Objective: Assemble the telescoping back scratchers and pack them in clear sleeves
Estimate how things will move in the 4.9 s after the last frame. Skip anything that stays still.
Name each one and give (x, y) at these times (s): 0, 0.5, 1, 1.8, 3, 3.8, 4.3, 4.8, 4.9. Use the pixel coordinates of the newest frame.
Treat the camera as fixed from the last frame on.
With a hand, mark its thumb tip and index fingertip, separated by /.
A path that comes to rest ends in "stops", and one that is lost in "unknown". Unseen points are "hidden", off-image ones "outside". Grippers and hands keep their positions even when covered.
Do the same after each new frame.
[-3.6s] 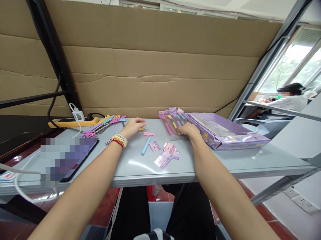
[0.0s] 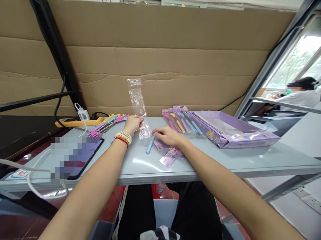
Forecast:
clear plastic sleeve: (138, 107) (151, 125) (152, 136) stops
telescoping rod with yellow claw: (116, 140) (116, 140) (131, 134) (166, 119) (174, 118) (173, 123) (176, 121) (183, 117) (183, 117)
blue handle grip: (150, 145) (157, 145) (161, 146) stops
left hand: (143, 119)/(142, 123) (148, 128)/(145, 125) unknown
right hand: (154, 135)/(152, 136) (154, 141)/(156, 143) (158, 139)/(160, 141) (169, 111)/(168, 117) (208, 105)/(194, 115) (184, 106)/(173, 118) (173, 109)/(170, 119) (177, 108)/(176, 116) (176, 110)/(175, 116)

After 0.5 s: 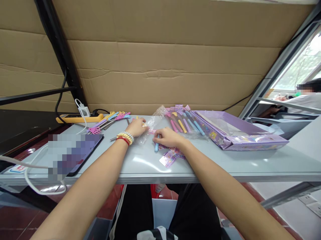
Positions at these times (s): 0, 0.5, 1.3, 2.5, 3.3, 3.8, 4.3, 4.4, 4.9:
clear plastic sleeve: (152, 123) (152, 135) stops
telescoping rod with yellow claw: (113, 139) (129, 132) (167, 117) (175, 116) (175, 121) (178, 119) (185, 116) stops
yellow handle grip: (137, 118) (137, 118) (137, 118) (137, 118) (137, 118) hidden hidden hidden (145, 127)
right hand: (154, 140)/(156, 142) (159, 138)/(161, 140) (171, 110)/(170, 115) (212, 104)/(198, 114) (188, 104)/(175, 117) (175, 108)/(172, 118) (180, 107)/(178, 115) (178, 108)/(178, 115) (176, 110)/(175, 116)

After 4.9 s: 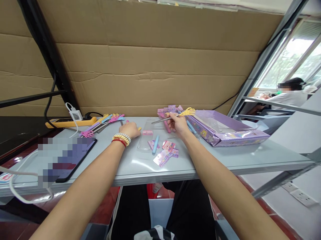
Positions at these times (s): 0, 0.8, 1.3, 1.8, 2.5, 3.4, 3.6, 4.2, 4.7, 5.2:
telescoping rod with yellow claw: (172, 117) (172, 118) (173, 119) (171, 121) (172, 127) (168, 122) (168, 123) (157, 122) (159, 112) (185, 111)
yellow handle grip: (138, 129) (145, 124) (147, 124) (155, 125) (162, 129) (156, 126) (155, 127) hidden hidden (105, 114)
left hand: (138, 134)/(135, 133) (139, 127)/(142, 126) (145, 125)/(146, 127) (154, 125)/(154, 131) (162, 130)/(160, 133) (158, 126)/(155, 132) (158, 128)/(159, 128) (152, 124)/(152, 124) (137, 114)/(140, 115) (124, 114)/(128, 114)
right hand: (168, 111)/(167, 117) (176, 110)/(167, 115) (179, 115)/(173, 116) (167, 115)/(162, 120) (178, 115)/(179, 123) (165, 117)/(167, 119) (162, 120)/(166, 123) (163, 119)/(166, 117) (186, 104)/(190, 105) (262, 104)/(267, 106)

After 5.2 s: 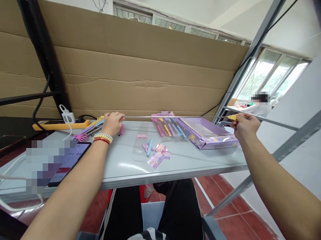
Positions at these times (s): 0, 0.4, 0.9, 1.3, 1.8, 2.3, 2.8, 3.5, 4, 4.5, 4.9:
telescoping rod with yellow claw: (177, 117) (165, 123) (165, 122) (175, 121) (176, 124) (177, 122) (161, 130) (177, 121) (153, 122) (155, 121) (165, 119)
yellow handle grip: (103, 118) (130, 127) (117, 121) (106, 115) (105, 119) (109, 117) (131, 127) (104, 116) (125, 120) (142, 124) (153, 128)
left hand: (121, 118)/(124, 119) (148, 126)/(148, 127) (138, 120)/(140, 122) (122, 117)/(124, 118) (124, 120)/(123, 121) (133, 119)/(133, 121) (155, 130)/(152, 133) (122, 118)/(123, 119) (146, 125)/(144, 125) (141, 127)/(140, 127) (130, 131)/(132, 126)
right hand: (236, 114)/(239, 116) (183, 116)/(183, 119) (194, 120)/(195, 121) (235, 120)/(237, 123) (248, 124)/(234, 122) (225, 120)/(223, 124) (164, 131)/(166, 129) (237, 124)/(237, 125) (157, 115)/(157, 121) (149, 120)/(147, 121) (159, 116)/(159, 123)

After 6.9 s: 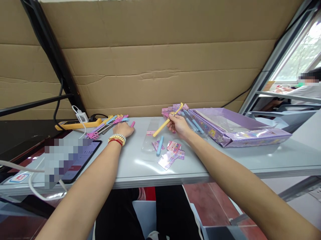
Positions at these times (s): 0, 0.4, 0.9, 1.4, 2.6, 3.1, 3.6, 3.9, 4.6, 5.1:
clear plastic sleeve: (150, 135) (150, 135) (150, 130) (163, 120) (161, 101) (131, 92) (114, 88) (107, 94) (127, 101) (123, 102)
telescoping rod with yellow claw: (174, 114) (174, 113) (173, 115) (189, 112) (184, 110) (160, 122) (159, 122) (160, 121) (160, 121) (156, 118)
yellow handle grip: (161, 128) (169, 129) (178, 134) (181, 128) (183, 129) hidden hidden hidden hidden (166, 125)
left hand: (133, 128)/(129, 129) (145, 129)/(141, 130) (150, 135)/(143, 136) (149, 132)/(152, 126) (150, 128)/(147, 128) (144, 115)/(140, 115) (145, 111)/(142, 115) (139, 106)/(140, 114) (150, 113)/(153, 116) (159, 121)/(160, 123)
right hand: (168, 115)/(169, 119) (170, 113)/(172, 120) (171, 114)/(172, 119) (174, 112)/(186, 113) (175, 112)/(180, 113) (161, 125)/(168, 131) (160, 126)/(166, 132) (160, 124)/(169, 130) (161, 123)/(165, 129) (157, 126)/(159, 115)

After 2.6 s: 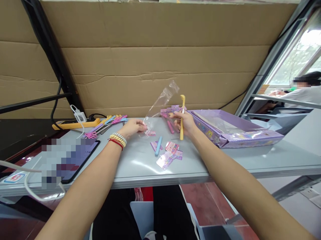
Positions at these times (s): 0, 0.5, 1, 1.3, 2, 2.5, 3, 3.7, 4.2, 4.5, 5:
clear plastic sleeve: (160, 102) (131, 92) (115, 88) (108, 94) (127, 101) (124, 102) (113, 107) (125, 106) (142, 110) (144, 114) (145, 112)
telescoping rod with yellow claw: (183, 111) (159, 122) (158, 123) (159, 122) (159, 121) (155, 118) (142, 114) (133, 110) (142, 108) (143, 111) (143, 107)
yellow handle grip: (182, 130) hidden hidden hidden hidden (165, 125) (158, 122) (152, 123) stops
left hand: (149, 129)/(146, 128) (143, 115)/(139, 116) (145, 111)/(141, 115) (138, 107)/(139, 115) (149, 113)/(152, 117) (158, 122)/(158, 123) (145, 110)/(146, 113) (149, 118)/(149, 121) (160, 128)/(158, 133) (160, 128)/(158, 131) (156, 121)/(153, 122)
right hand: (174, 113)/(178, 114) (160, 126)/(167, 131) (159, 126)/(164, 132) (159, 125)/(167, 131) (159, 124)/(164, 129) (156, 127)/(158, 116) (158, 125)/(160, 119) (157, 128)/(157, 121) (155, 134)/(154, 121) (157, 134)/(154, 118) (157, 135)/(154, 117)

